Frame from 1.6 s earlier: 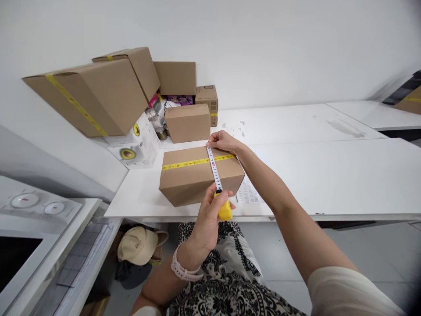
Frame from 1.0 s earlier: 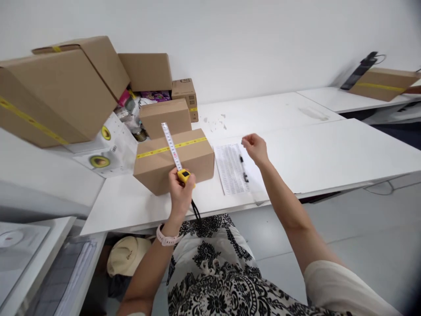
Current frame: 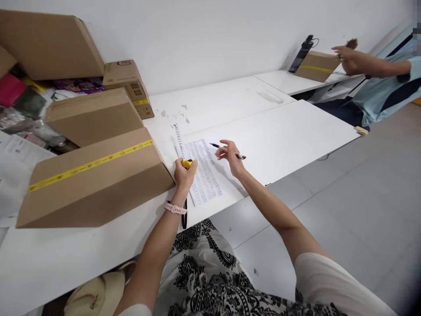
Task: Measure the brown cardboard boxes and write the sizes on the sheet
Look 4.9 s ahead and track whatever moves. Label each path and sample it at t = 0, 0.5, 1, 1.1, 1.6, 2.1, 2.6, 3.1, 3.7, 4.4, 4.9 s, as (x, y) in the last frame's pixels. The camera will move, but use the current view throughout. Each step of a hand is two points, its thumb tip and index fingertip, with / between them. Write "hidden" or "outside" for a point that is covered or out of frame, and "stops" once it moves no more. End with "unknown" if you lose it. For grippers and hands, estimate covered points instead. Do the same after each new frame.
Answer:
black and clear pen: (228, 151) (227, 160) (230, 156) (229, 156) (232, 154) (229, 155) stops
left hand: (195, 161)/(185, 159) (196, 162)/(185, 159) (192, 165)/(182, 156) (192, 165)/(182, 156) (209, 170)/(211, 165) (206, 172)/(213, 170) (205, 172)/(212, 170) (205, 173)/(212, 170) (205, 173)/(212, 170) (206, 173)/(213, 170) (206, 174)/(216, 169)
right hand: (230, 140)/(220, 144) (212, 158)/(216, 158) (211, 157)/(215, 158) (211, 157)/(215, 159) (213, 157)/(218, 159) (214, 161)/(219, 162) stops

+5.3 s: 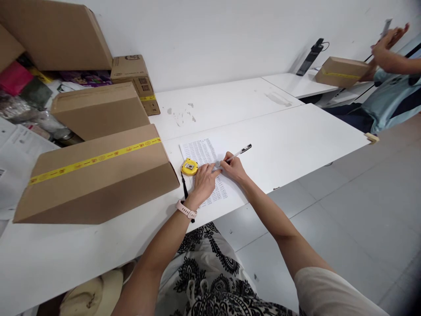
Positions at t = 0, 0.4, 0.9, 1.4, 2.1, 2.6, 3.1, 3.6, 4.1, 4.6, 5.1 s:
yellow tape measure: (189, 167) (189, 167) (189, 167) (189, 167) (189, 167) (189, 167) (189, 167) (201, 171) (176, 262) outside (23, 261)
black and clear pen: (236, 154) (236, 155) (236, 155) (237, 155) (236, 154) (237, 154) (233, 166) (200, 182) stops
left hand: (212, 174)/(222, 171) (212, 175)/(222, 172) (211, 175)/(221, 171) (212, 174)/(221, 171) (211, 175)/(222, 170) (212, 174)/(222, 170) (208, 169)/(216, 167) (206, 172)/(194, 150) (191, 278)/(160, 219) outside/(93, 268) (46, 262)/(60, 229)
right hand: (221, 163)/(226, 163) (222, 162)/(226, 163) (222, 162)/(226, 163) (223, 162)/(227, 163) (223, 162)/(227, 162) (223, 162)/(227, 163) (224, 156)/(223, 155) (226, 155)/(225, 145) (179, 251)/(182, 249) (250, 183)/(251, 188) (174, 178)/(177, 175)

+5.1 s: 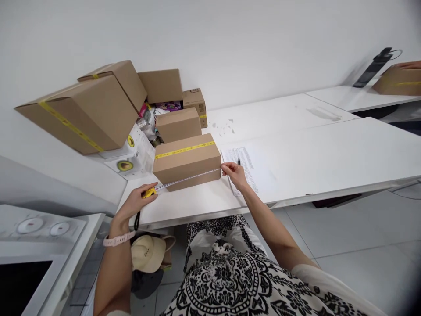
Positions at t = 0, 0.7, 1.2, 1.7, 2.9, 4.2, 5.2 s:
yellow tape measure: (150, 192) (147, 191) (150, 166) (151, 164) (149, 168) (214, 219) (214, 220)
brown cardboard box with yellow tape: (187, 162) (196, 170) (194, 176) stops
left hand: (159, 195)/(159, 184) (158, 186)/(161, 184) (161, 163)/(160, 165) (163, 164)/(162, 165) (164, 165)/(160, 165) (216, 206)/(207, 187) (217, 206)/(206, 189)
right hand: (222, 166)/(222, 166) (228, 151)/(236, 162) (218, 143)/(224, 148) (217, 142)/(223, 148) (219, 133)/(224, 138) (186, 145)/(191, 148) (193, 148)/(194, 151)

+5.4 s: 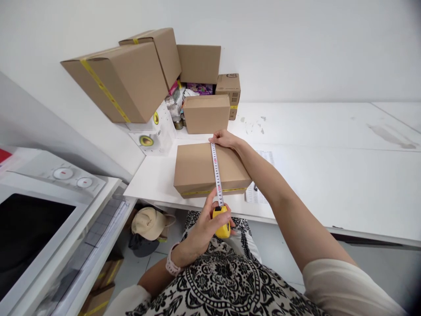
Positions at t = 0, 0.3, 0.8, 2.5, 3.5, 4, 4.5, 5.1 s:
yellow tape measure: (222, 223) (204, 214) (174, 212) (220, 174) (224, 191) (222, 193) (218, 197) (242, 199)
left hand: (231, 211)/(221, 187) (207, 196)/(211, 193) (183, 214)/(185, 208) (224, 159)/(219, 159) (228, 177)/(224, 168) (229, 179)/(222, 166) (227, 195)/(222, 176) (243, 202)/(249, 179)
right hand: (218, 142)/(218, 146) (213, 126)/(221, 131) (268, 183)/(265, 180) (207, 116)/(213, 119) (209, 129)/(216, 132) (210, 129)/(215, 132) (251, 119)/(255, 115) (266, 174)/(268, 177)

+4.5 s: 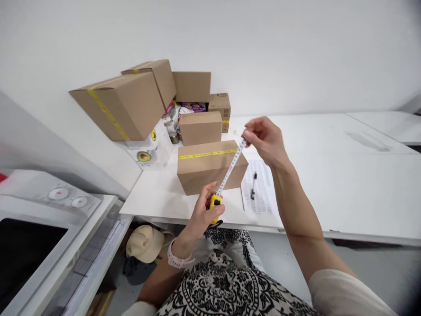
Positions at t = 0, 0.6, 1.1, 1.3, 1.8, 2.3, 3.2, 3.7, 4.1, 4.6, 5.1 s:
yellow tape measure: (216, 208) (241, 209) (240, 196) (244, 195) (242, 198) stops
black and clear pen: (254, 186) (254, 186) (288, 181) (307, 185) (297, 186) (297, 185) (293, 184) (294, 184) (293, 184) (293, 184) (298, 184)
left hand: (224, 205)/(218, 187) (241, 212)/(245, 189) (243, 203)/(249, 193) (248, 201)/(251, 194) (279, 210)/(273, 193) (279, 210)/(272, 193) (279, 210)/(273, 193) (279, 210)/(273, 194) (279, 210)/(273, 194) stops
right hand: (240, 134)/(244, 130) (260, 183)/(263, 186) (284, 174)/(277, 170) (295, 180)/(295, 178) (275, 179)/(275, 182) (275, 181)/(280, 186) (273, 182)/(278, 187) (274, 182)/(280, 187) (274, 183)/(279, 187) (275, 182)/(280, 187) (276, 180)/(280, 183)

